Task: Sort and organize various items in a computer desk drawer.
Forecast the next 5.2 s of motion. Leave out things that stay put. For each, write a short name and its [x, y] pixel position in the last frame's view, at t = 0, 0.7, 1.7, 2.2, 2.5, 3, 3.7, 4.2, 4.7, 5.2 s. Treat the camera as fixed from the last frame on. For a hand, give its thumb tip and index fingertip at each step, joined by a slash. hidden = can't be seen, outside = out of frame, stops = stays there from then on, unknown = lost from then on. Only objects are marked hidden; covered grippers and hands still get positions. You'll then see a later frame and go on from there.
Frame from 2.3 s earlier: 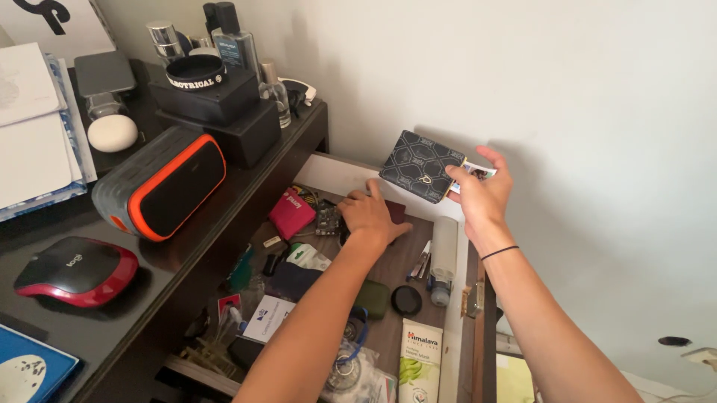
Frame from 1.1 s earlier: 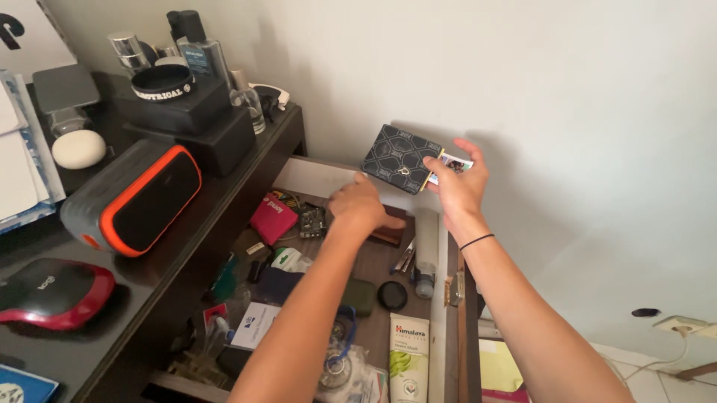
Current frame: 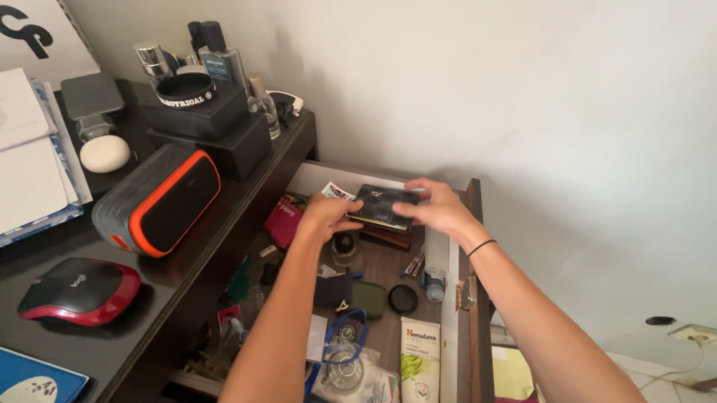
black patterned wallet with photo: [383, 206] [382, 216] [387, 224] [377, 227] stops
grey cosmetic tube: [436, 278] [436, 278] [436, 278] [437, 280] [437, 279] [437, 281] [431, 270] [405, 244] [390, 226] [394, 247]
translucent plastic sleeve: [437, 249] [437, 249] [437, 249] [437, 249] [437, 249] [437, 249] [437, 249] [437, 249] [437, 249] [423, 221]
left hand: [361, 204]/[358, 200] [367, 231]/[341, 184] [381, 227]/[393, 213] [413, 268]/[405, 244] [411, 273]/[402, 266] [445, 285]/[438, 265] [442, 279]/[420, 285] [397, 261]/[394, 272] [393, 253]/[394, 235] [408, 274]/[410, 265]
right hand: [395, 207]/[404, 189] [400, 238]/[407, 214] [430, 273]/[435, 251] [449, 246]/[446, 246] [448, 245]/[446, 247] [442, 247]/[443, 233] [448, 246]/[441, 243] [439, 207]/[429, 206] [414, 259]/[438, 236] [443, 230]/[442, 221]

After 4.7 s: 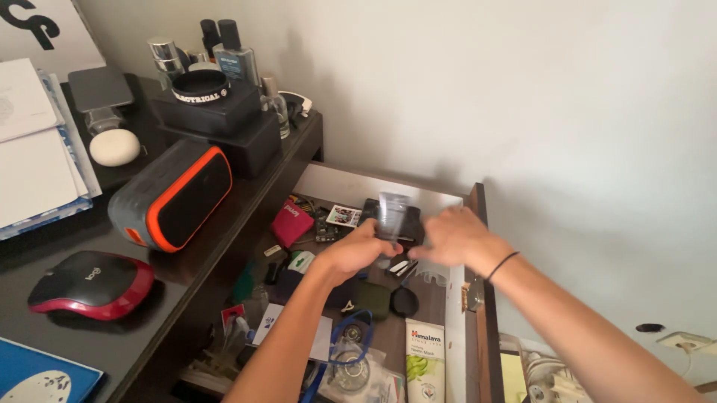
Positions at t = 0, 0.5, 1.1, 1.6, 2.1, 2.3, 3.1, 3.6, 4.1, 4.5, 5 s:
grey cosmetic tube: [390, 224] [394, 244] [349, 198] [349, 193] [417, 218] [413, 222] [429, 238] [371, 197] [348, 183] [360, 190] [374, 196]
translucent plastic sleeve: [434, 272] [424, 216] [397, 207] [397, 207] [417, 197] stops
blue and silver stapler: [403, 268] [403, 268] [403, 268] [403, 268] [403, 268] [403, 268] [434, 254] [394, 222] [379, 196] [398, 204] [424, 213]
small black stick: hidden hidden hidden hidden hidden hidden hidden [439, 260] [431, 219] [433, 205] [442, 215]
left hand: [393, 250]/[393, 234] [408, 270]/[410, 262] [379, 202]/[379, 199] [375, 200]/[371, 208] [428, 240]/[428, 217] [422, 246]/[415, 229] [435, 277]/[413, 255] [395, 225]/[383, 235] [380, 197]/[365, 203] [389, 213]/[369, 213] [394, 219]/[385, 214]
right hand: [413, 257]/[436, 234] [441, 228]/[440, 220] [420, 220]/[411, 201] [413, 219]/[424, 200] [416, 199]/[412, 204] [428, 203]/[425, 215] [456, 225]/[441, 221] [433, 258]/[427, 234] [437, 236]/[427, 226] [441, 195]/[433, 197] [448, 216]/[441, 218]

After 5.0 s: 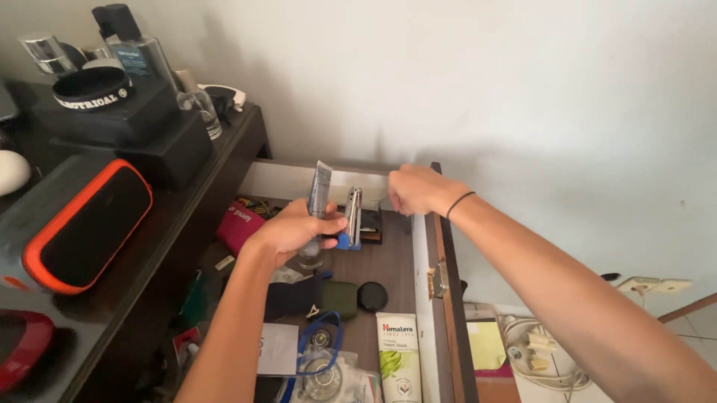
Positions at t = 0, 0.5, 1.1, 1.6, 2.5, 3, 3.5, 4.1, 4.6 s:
grey cosmetic tube: [318, 199] [327, 198] [341, 211] [360, 229] [399, 298] [415, 372] [391, 375] stops
blue and silver stapler: [352, 218] [361, 216] [402, 255] [406, 262] [396, 252] [388, 244] stops
green Kahf bottle: [338, 299] [338, 299] [338, 299] [338, 299] [338, 299] [338, 299] [338, 299] [327, 309] [347, 260]
left hand: [345, 220]/[334, 216] [355, 222]/[344, 222] [369, 216]/[360, 234] [378, 258]/[375, 239] [396, 289]/[404, 283] [339, 285]/[351, 284] [322, 289]/[327, 283] [289, 330]/[310, 290] [267, 341]/[286, 294]
right hand: [404, 207]/[398, 210] [411, 186]/[406, 186] [388, 239]/[402, 236] [397, 247]/[404, 239] [397, 239]/[401, 250] [420, 342]/[423, 335] [395, 310]/[399, 305] [333, 338]/[343, 298] [347, 288]/[347, 272]

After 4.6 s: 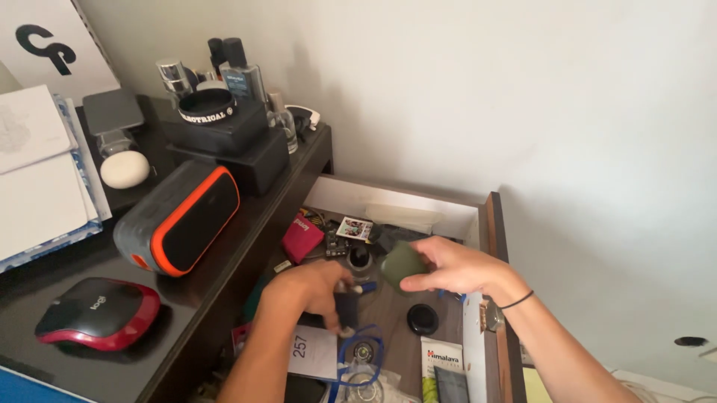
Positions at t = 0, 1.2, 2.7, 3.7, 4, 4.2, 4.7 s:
green Kahf bottle: [402, 265] [402, 274] [435, 318] stops
round black lid: [422, 319] [422, 319] [381, 296] [355, 267] [379, 274] [400, 276] [399, 273]
left hand: [323, 329]/[343, 289] [408, 266]/[399, 246] [374, 306]/[367, 287] [354, 265]/[354, 256] [372, 274]/[371, 261] [330, 282]/[325, 272] [316, 359]/[316, 314]
right hand: [404, 292]/[403, 277] [421, 228]/[420, 234] [411, 299]/[399, 291] [363, 344]/[383, 325] [384, 268]/[382, 260] [402, 274]/[401, 264] [403, 271]/[409, 262]

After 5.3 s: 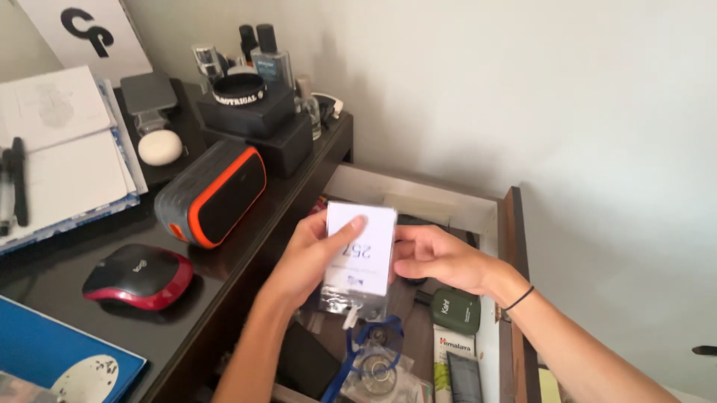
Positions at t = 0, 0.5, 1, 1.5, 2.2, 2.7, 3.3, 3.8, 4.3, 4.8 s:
257 badge with blue lanyard: [360, 253] [366, 214] [362, 200] [399, 255] [397, 237] [356, 187] [403, 254] [397, 274] [400, 328] [390, 380]
left hand: [365, 231]/[369, 231] [346, 190]/[368, 185] [365, 216]/[373, 206] [385, 265]/[390, 224] [392, 238]/[396, 228] [352, 191]/[365, 185] [396, 249]/[398, 236] [392, 256]/[395, 259] [393, 297]/[402, 287] [384, 356]/[398, 341]
right hand: [397, 266]/[373, 240] [391, 285]/[368, 263] [411, 232]/[406, 251] [411, 220]/[408, 226] [428, 196]/[416, 194] [399, 241]/[400, 245] [409, 236]/[400, 226] [407, 252]/[396, 236] [416, 300]/[408, 303] [433, 378]/[443, 360]

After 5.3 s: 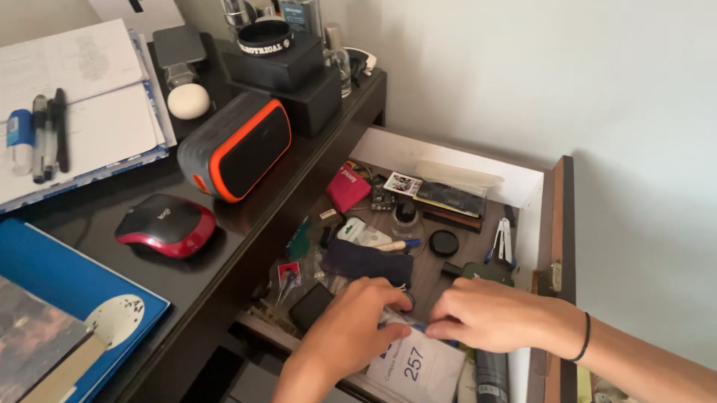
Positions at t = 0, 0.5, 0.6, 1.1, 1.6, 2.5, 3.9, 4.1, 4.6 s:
257 badge with blue lanyard: [412, 363] [409, 373] outside stops
left hand: [404, 336]/[403, 313] [393, 307]/[393, 296] [380, 305]/[380, 294] [260, 384]/[261, 398] [282, 378]/[262, 400] [307, 377]/outside [254, 376]/outside [260, 392]/outside [261, 379]/outside
right hand: [426, 334]/[452, 336] [427, 336]/[435, 338] [432, 315]/[427, 314] [538, 163]/[539, 166] [458, 189]/[478, 175] [461, 194]/[480, 178] [436, 205]/[440, 168] [443, 219]/[446, 179] [367, 308]/[361, 289]

